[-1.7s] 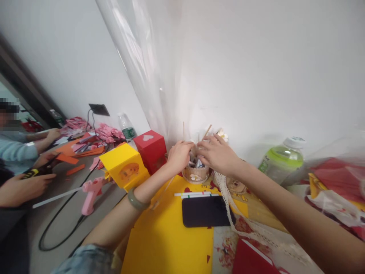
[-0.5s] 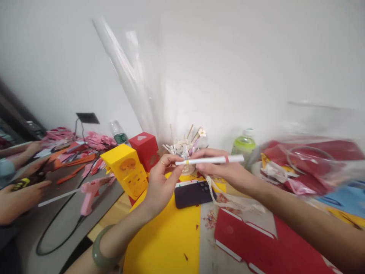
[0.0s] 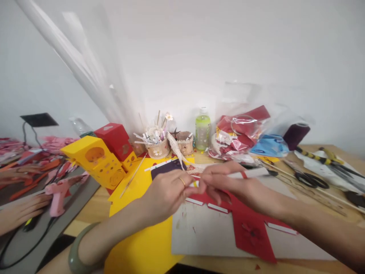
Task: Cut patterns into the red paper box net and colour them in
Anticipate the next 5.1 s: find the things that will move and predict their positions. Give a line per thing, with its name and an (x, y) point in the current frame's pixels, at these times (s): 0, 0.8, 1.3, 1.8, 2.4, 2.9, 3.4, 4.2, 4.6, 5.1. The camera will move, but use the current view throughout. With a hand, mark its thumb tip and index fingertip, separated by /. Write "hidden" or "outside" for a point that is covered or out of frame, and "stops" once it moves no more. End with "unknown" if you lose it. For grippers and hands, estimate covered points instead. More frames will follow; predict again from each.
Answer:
white marker with yellow tip: (231, 177) (237, 175) (246, 189) (243, 187) stops
left hand: (195, 185)/(192, 192) (207, 197)/(210, 193) (209, 198)/(214, 192) (211, 198)/(217, 192) (211, 197)/(214, 193) (211, 195)/(214, 193) (211, 193)/(213, 193) (210, 195)/(213, 193) (210, 194)/(213, 192) (209, 189)/(211, 192)
right hand: (201, 178)/(213, 200) (216, 174)/(221, 182) (220, 186)/(227, 191) (221, 185)/(226, 189) (221, 188)/(225, 191) (219, 187)/(225, 190) (222, 189)/(226, 191) (222, 190)/(227, 193) (220, 189)/(225, 192) (221, 187)/(225, 191)

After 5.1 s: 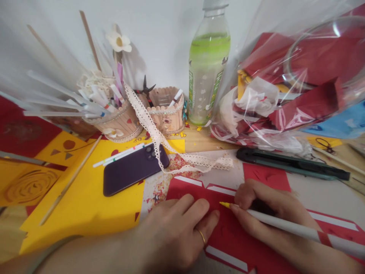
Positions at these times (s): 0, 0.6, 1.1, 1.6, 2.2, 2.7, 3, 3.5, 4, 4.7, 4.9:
white marker with yellow tip: (293, 228) (290, 231) (290, 231) (289, 233) (293, 233) (292, 232) (290, 235) (293, 223) (302, 233) (298, 233) (297, 232)
left hand: (210, 220)/(213, 213) (210, 221)/(214, 214) (210, 220)/(210, 217) (208, 218)/(210, 217) (208, 221)/(212, 216) (208, 221)/(214, 214) (208, 220)/(210, 216) (209, 222)/(214, 213) (212, 230)/(224, 217) stops
right hand: (234, 205)/(244, 216) (228, 208)/(241, 219) (230, 210)/(242, 221) (229, 211)/(242, 223) (238, 211)/(252, 226) (238, 209)/(250, 224) (237, 216)/(252, 230) (242, 200)/(257, 213) (242, 207)/(263, 226) (239, 207)/(259, 226) (242, 206)/(262, 225)

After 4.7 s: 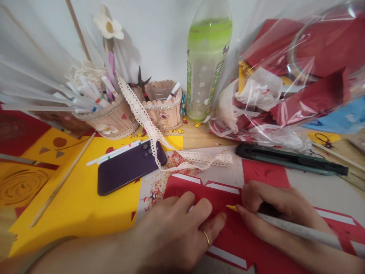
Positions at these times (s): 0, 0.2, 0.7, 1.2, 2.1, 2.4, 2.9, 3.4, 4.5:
right hand: (238, 204)/(259, 223) (242, 203)/(262, 222) (241, 204)/(261, 223) (244, 203)/(264, 219) (243, 204)/(266, 224) (240, 207)/(261, 225) (235, 209)/(259, 227) (234, 211)/(259, 230) (239, 208)/(264, 227)

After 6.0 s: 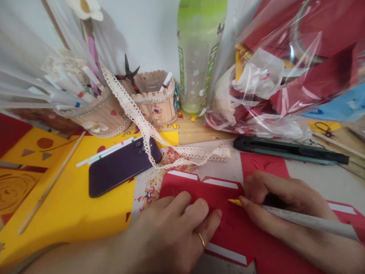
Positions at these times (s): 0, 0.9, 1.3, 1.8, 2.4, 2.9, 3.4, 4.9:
white marker with yellow tip: (300, 220) hidden outside (335, 235) (325, 237) (327, 233) (329, 237) (334, 234)
left hand: (205, 224)/(219, 210) (216, 264)/(220, 261) (228, 266)/(239, 235) (225, 241)/(232, 220) (226, 240)/(233, 221) (227, 241)/(233, 221) (223, 242)/(234, 221) (225, 243)/(232, 225)
right hand: (240, 196)/(263, 214) (277, 172)/(307, 184) (263, 208)/(293, 217) (245, 212)/(264, 225) (241, 215)/(262, 230) (247, 214)/(272, 230) (247, 213)/(276, 231) (248, 211)/(276, 227)

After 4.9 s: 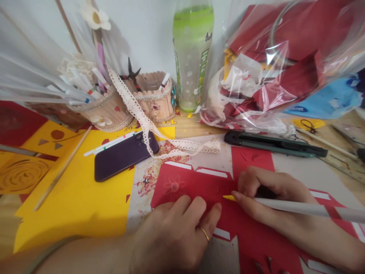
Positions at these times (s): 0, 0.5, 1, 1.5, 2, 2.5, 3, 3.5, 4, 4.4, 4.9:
white marker with yellow tip: (297, 207) (288, 210) (288, 214) (288, 213) (293, 212) (293, 198) (312, 188) (331, 226) (299, 221) (296, 217) (296, 214)
left hand: (208, 215)/(218, 205) (209, 216)/(216, 207) (209, 217)/(217, 204) (211, 216)/(217, 205) (212, 218)/(219, 206) (207, 214)/(218, 205) (204, 214)/(211, 209) (195, 222)/(207, 210) (201, 214)/(205, 205) (204, 214)/(201, 209) (208, 215)/(206, 209)
right hand: (231, 193)/(253, 205) (227, 199)/(247, 210) (227, 200)/(250, 213) (228, 199)/(253, 213) (234, 196)/(260, 210) (234, 182)/(254, 191) (277, 164)/(261, 192) (238, 200)/(262, 208) (225, 201)/(244, 214) (226, 196)/(245, 210) (227, 195)/(246, 209)

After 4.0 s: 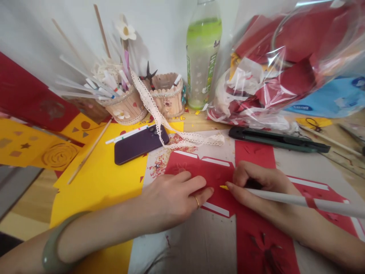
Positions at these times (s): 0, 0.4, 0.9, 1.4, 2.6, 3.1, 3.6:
white marker with yellow tip: (291, 199) (288, 196) (289, 194) (282, 196) (279, 196) (284, 187) outside
left hand: (205, 193)/(209, 189) (208, 195)/(205, 192) (212, 194)/(209, 192) (207, 194)/(208, 193) (206, 194)/(205, 196) (202, 195)/(212, 188) (186, 194)/(193, 187)
right hand: (227, 184)/(244, 196) (228, 180)/(244, 192) (229, 180)/(245, 191) (227, 184)/(242, 196) (225, 183)/(240, 195) (232, 179)/(249, 183) (283, 180)/(297, 192)

